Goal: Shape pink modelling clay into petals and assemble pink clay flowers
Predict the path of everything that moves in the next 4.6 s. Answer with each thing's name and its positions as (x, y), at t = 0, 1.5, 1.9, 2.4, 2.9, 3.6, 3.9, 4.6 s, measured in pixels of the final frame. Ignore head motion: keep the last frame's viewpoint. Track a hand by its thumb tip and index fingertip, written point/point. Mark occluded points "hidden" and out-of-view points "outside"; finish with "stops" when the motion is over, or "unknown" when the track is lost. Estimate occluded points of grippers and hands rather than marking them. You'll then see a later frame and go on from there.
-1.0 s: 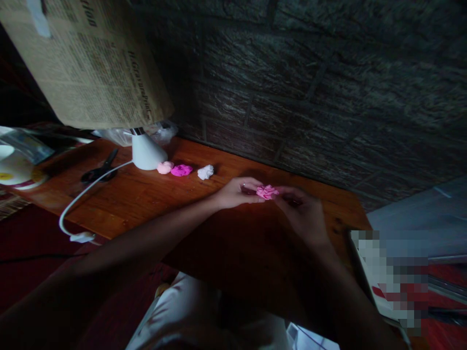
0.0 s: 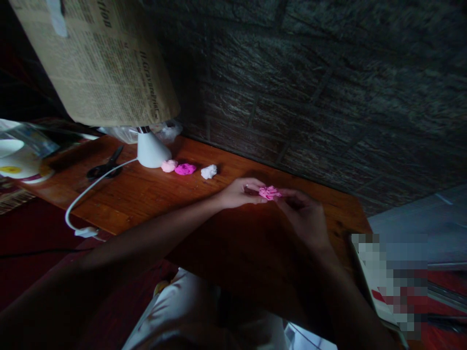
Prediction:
pink clay flower: (270, 193) (269, 195) (268, 195) (268, 196) (269, 190) (276, 198) (317, 221) (313, 219)
left hand: (266, 204)/(268, 191) (267, 205)/(268, 192) (267, 206)/(268, 194) (268, 207)/(269, 195) (267, 201)/(266, 187) (269, 207)/(269, 193) (268, 206)/(267, 196) (264, 194)/(262, 186)
right hand: (276, 197)/(274, 192) (278, 197)/(275, 193) (276, 197)/(273, 193) (276, 197)/(273, 195) (285, 192)/(285, 187) (272, 204)/(274, 194) (310, 227)/(313, 221) (307, 225)/(307, 221)

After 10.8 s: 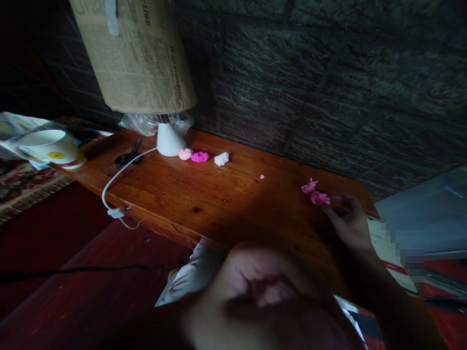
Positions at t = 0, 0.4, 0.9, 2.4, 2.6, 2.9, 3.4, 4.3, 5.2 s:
small pink clay piece: (262, 176) (264, 168) (267, 160) (274, 169) stops
left hand: (333, 331)/(331, 342) (267, 177)/(261, 173) (266, 166)/(268, 164) (269, 174)/(274, 173) (270, 175)/(273, 170) (269, 173)/(272, 172) (270, 175)/(270, 174) (268, 175)/(269, 175) (270, 173)/(271, 171)
right hand: (318, 200)/(334, 192) (310, 176)/(308, 175) (274, 170)/(268, 178) (274, 171)/(267, 178) (274, 170)/(267, 176) (275, 170)/(267, 178) (271, 171)/(266, 176) (270, 174)/(266, 174) (274, 172)/(267, 172)

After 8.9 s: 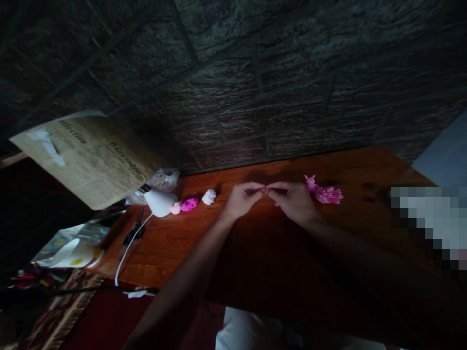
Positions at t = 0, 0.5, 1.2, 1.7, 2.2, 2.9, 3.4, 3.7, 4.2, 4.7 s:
small pink clay piece: (265, 189) (261, 190) (261, 190) (261, 186) (262, 189) (261, 190) (253, 183) (257, 185) (263, 186) (264, 188)
left hand: (267, 191)/(267, 190) (260, 190)/(262, 186) (263, 193)/(262, 185) (260, 189)/(260, 183) (263, 191)/(262, 189) (262, 190)/(263, 190) (252, 182)/(252, 182) (257, 184)/(256, 183) (262, 189)/(264, 186) (265, 193)/(266, 190)

